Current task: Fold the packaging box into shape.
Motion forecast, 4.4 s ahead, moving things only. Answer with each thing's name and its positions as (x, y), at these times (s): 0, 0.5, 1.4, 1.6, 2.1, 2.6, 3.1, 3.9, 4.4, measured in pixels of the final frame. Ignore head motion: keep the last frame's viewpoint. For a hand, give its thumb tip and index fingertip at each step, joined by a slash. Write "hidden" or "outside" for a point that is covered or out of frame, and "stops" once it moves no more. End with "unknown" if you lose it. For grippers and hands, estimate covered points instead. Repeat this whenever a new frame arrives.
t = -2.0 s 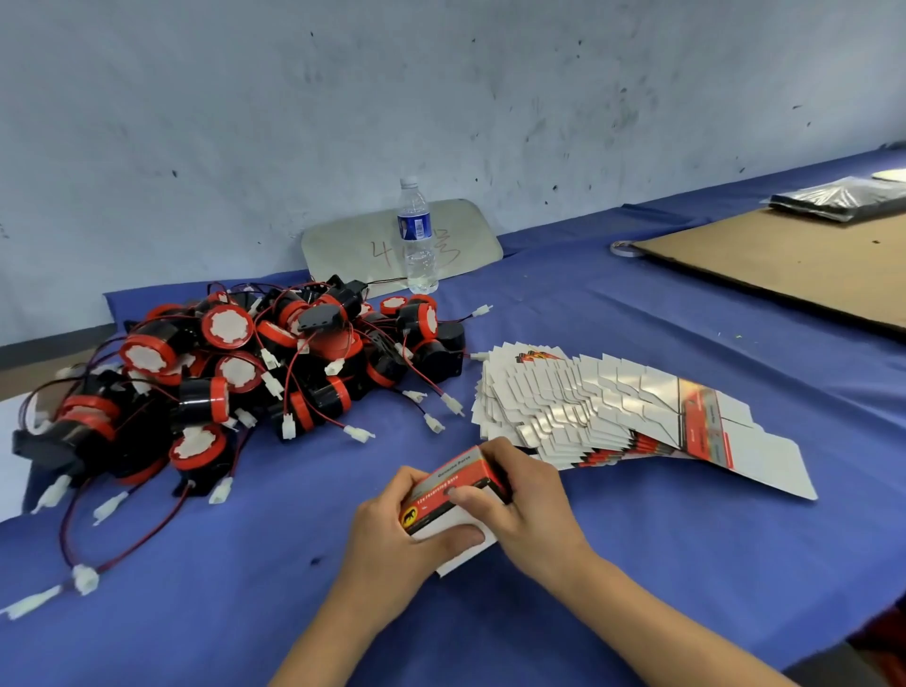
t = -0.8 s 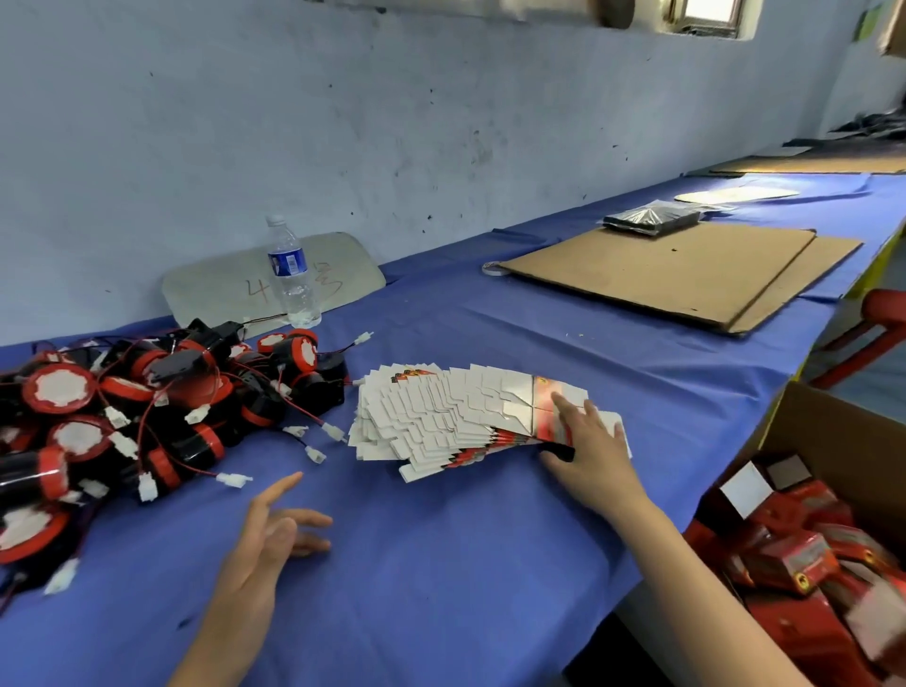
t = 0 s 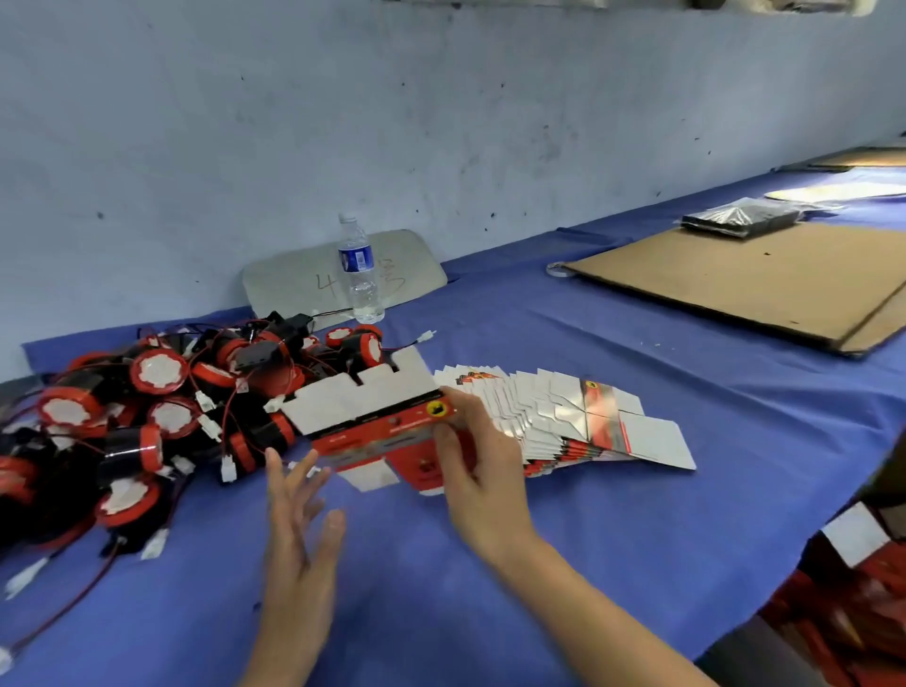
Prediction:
red and white packaging box: (389, 429) (347, 481) (363, 489) (368, 487) (374, 487) (364, 490) (353, 509) (345, 513) (358, 505)
left hand: (345, 504)/(284, 443) (394, 537)/(371, 487) (397, 537)/(320, 446) (396, 537)/(304, 445) (395, 525)/(322, 439) (383, 523)/(360, 472) (418, 550)/(370, 462) (400, 546)/(330, 484) (412, 552)/(328, 445)
right hand: (442, 425)/(422, 390) (348, 492)/(365, 416) (402, 462)/(395, 412) (411, 472)/(392, 407) (419, 472)/(393, 415) (404, 465)/(372, 420) (373, 479)/(350, 438) (366, 508)/(352, 446) (385, 499)/(361, 438)

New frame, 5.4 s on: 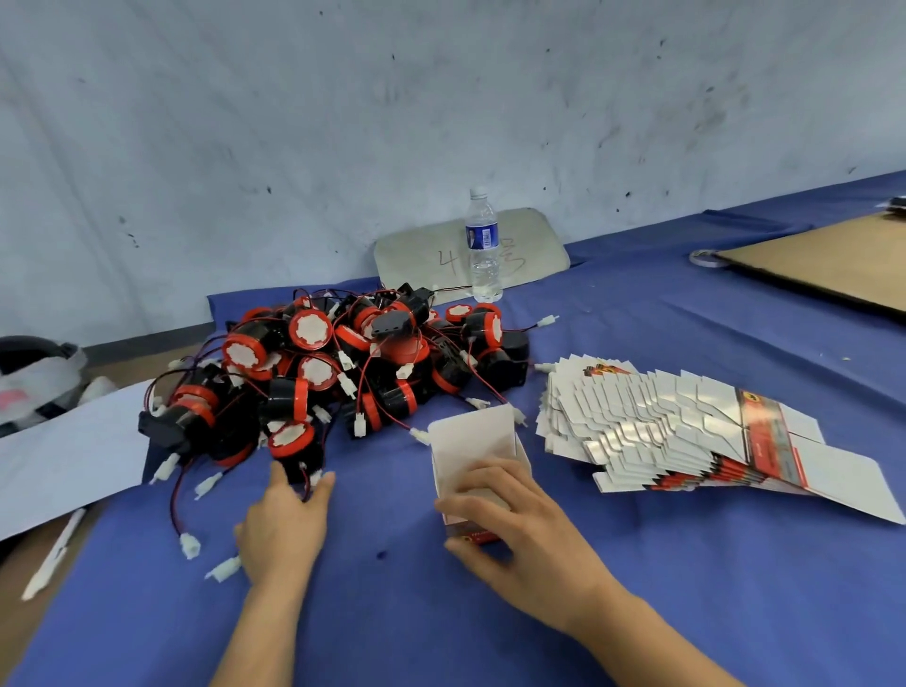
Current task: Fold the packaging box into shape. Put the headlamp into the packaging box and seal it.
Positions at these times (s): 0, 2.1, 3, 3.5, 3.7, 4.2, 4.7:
red and black headlamp with wire: (294, 448) (698, 442) (482, 469) (475, 483) (476, 486) (477, 484) (490, 495)
left hand: (320, 474)/(288, 468) (505, 495)/(436, 408) (500, 492)/(473, 444) (492, 501)/(487, 462) (490, 492)/(479, 493) (496, 490)/(493, 491) (486, 495)/(497, 439)
right hand: (447, 535)/(439, 505) (624, 441)/(612, 466) (540, 477)/(519, 453) (548, 487)/(519, 454) (552, 492)/(519, 452) (514, 479)/(487, 451) (524, 462)/(502, 448)

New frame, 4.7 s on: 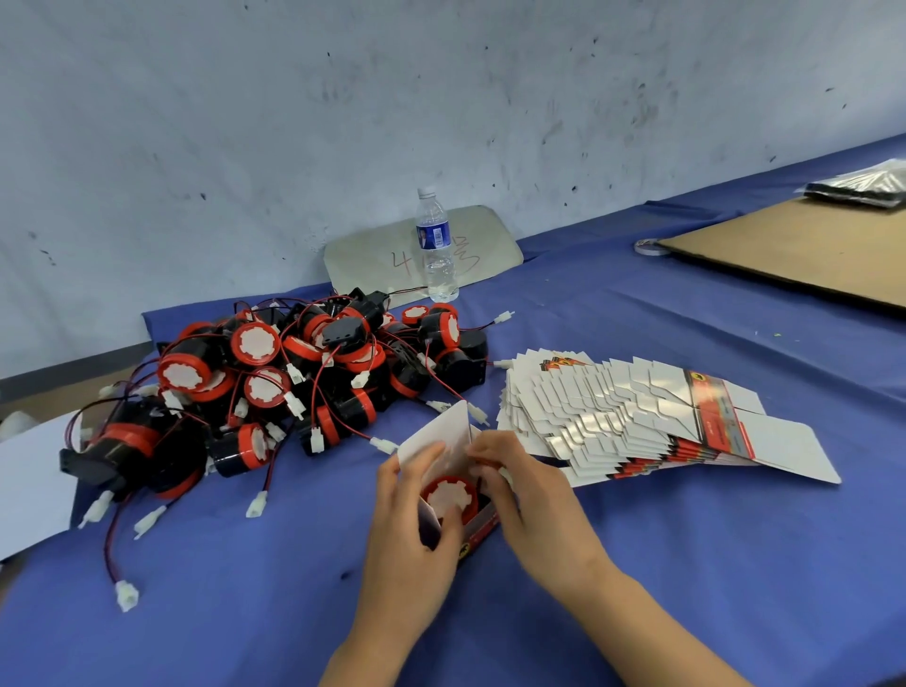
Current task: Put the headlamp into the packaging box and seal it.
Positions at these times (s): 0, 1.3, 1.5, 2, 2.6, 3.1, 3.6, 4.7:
red and white packaging box: (446, 484) (436, 473) (436, 475) (437, 472) (438, 468) (442, 486) (488, 497) (461, 497)
red and black headlamp with wire: (450, 503) (434, 493) (431, 493) (435, 492) hidden hidden hidden hidden
left hand: (450, 501)/(455, 444) (468, 514)/(481, 477) (470, 510)/(477, 479) (467, 508)/(476, 472) (453, 498)/(450, 448) (445, 516)/(439, 491) (527, 554)/(511, 522) (457, 501)/(445, 471)
right hand: (485, 464)/(462, 452) (481, 497)/(471, 470) (484, 470)/(484, 446) (477, 470)/(471, 455) (444, 490)/(474, 499) (463, 471)/(469, 460) (520, 436)/(515, 424) (459, 494)/(442, 468)

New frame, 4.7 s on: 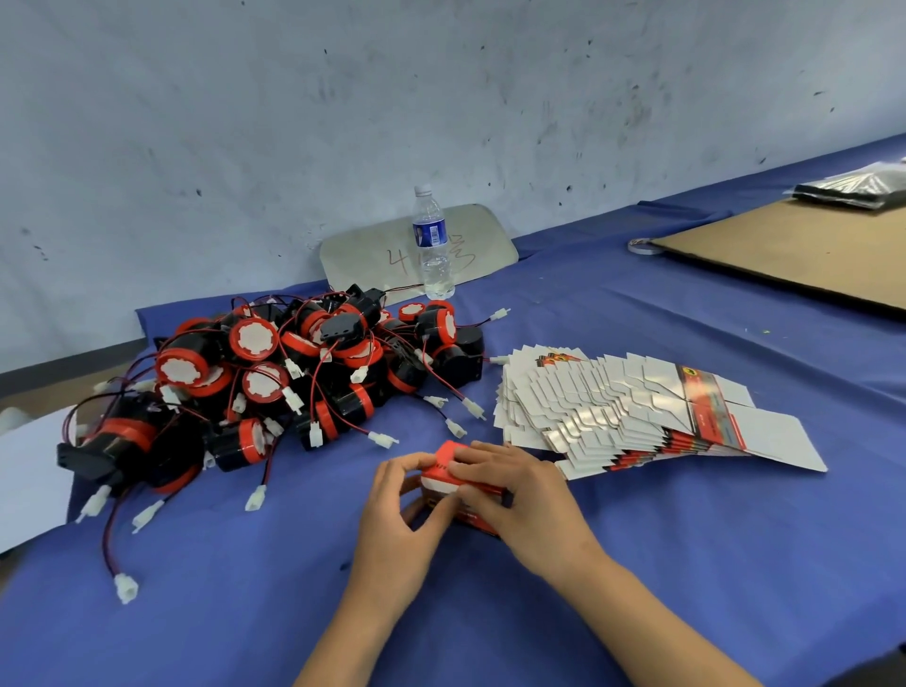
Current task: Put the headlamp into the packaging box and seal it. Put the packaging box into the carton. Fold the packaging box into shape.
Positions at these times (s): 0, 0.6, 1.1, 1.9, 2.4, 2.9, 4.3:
red and white packaging box: (459, 489) (461, 486) (469, 486) (496, 522) (633, 474) outside hidden
red and white packaging box: (711, 409) (711, 409) (711, 409) (711, 409) (711, 409) (711, 409) (413, 433)
left hand: (456, 493)/(444, 464) (433, 477)/(436, 464) (441, 488)/(452, 480) (529, 568)/(495, 488) (532, 560)/(488, 445) (464, 515)/(486, 432) (427, 463)/(347, 417)
right hand: (457, 485)/(441, 460) (465, 486)/(456, 470) (467, 497)/(471, 489) (511, 495)/(504, 476) (645, 473)/(668, 446) (784, 431)/(899, 385) (443, 427)/(463, 362)

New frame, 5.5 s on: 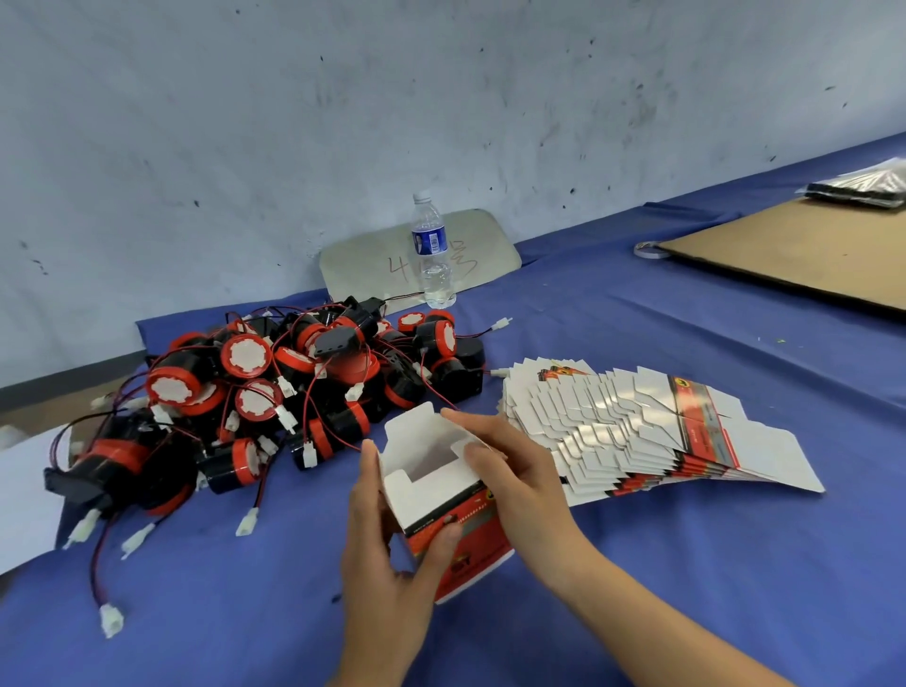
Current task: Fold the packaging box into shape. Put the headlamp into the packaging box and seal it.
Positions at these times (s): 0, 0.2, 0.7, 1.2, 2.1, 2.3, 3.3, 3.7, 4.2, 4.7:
red and white packaging box: (446, 503) (447, 507) (453, 512) (455, 517) (432, 552) (438, 546) (426, 495) (437, 494) (409, 478) (406, 492)
left hand: (462, 527)/(361, 438) (457, 527)/(388, 443) (457, 524)/(410, 458) (438, 511)/(437, 470) (389, 496)/(393, 450) (425, 516)/(405, 446) (471, 548)/(357, 431) (475, 549)/(397, 438) (428, 525)/(383, 462) (432, 533)/(384, 461)
right hand: (464, 450)/(437, 421) (456, 448)/(439, 451) (466, 461)/(453, 470) (460, 452)/(466, 477) (421, 488)/(441, 485) (424, 509)/(410, 451) (442, 473)/(430, 419) (445, 498)/(424, 403) (390, 417)/(364, 390) (336, 350)/(331, 339)

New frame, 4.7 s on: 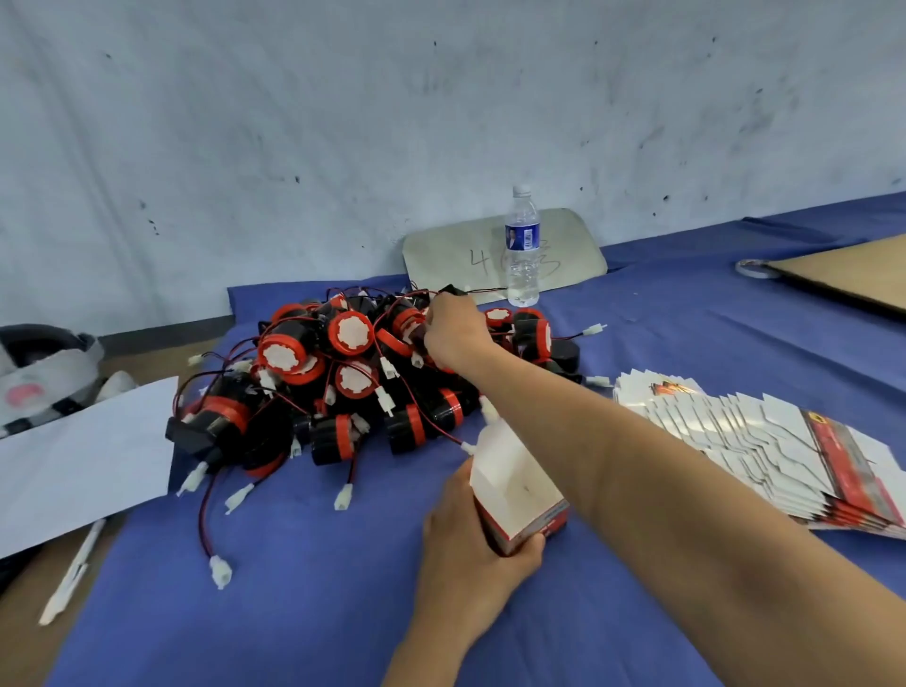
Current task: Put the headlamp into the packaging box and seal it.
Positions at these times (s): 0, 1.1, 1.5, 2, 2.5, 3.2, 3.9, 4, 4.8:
red and white packaging box: (514, 493) (532, 487) (544, 489) (511, 469) (522, 480) (528, 481) (526, 479) (526, 479) (520, 472)
red and black headlamp with wire: (432, 329) (518, 481) (528, 498) (506, 484) (510, 496) (525, 496) (524, 497) (524, 496) (518, 492)
left hand: (547, 542)/(502, 458) (553, 548)/(513, 472) (551, 554)/(521, 483) (524, 511)/(531, 487) (532, 513)/(526, 507) (545, 524)/(540, 508) (542, 523)/(538, 510) (543, 524)/(536, 511) (540, 517)/(545, 490)
right hand: (441, 337)/(434, 325) (597, 506)/(547, 489) (597, 492)/(572, 498) (549, 489)/(539, 481) (611, 445)/(592, 449) (572, 490)/(553, 456) (549, 513)/(576, 510) (563, 517)/(579, 510) (558, 515)/(550, 474)

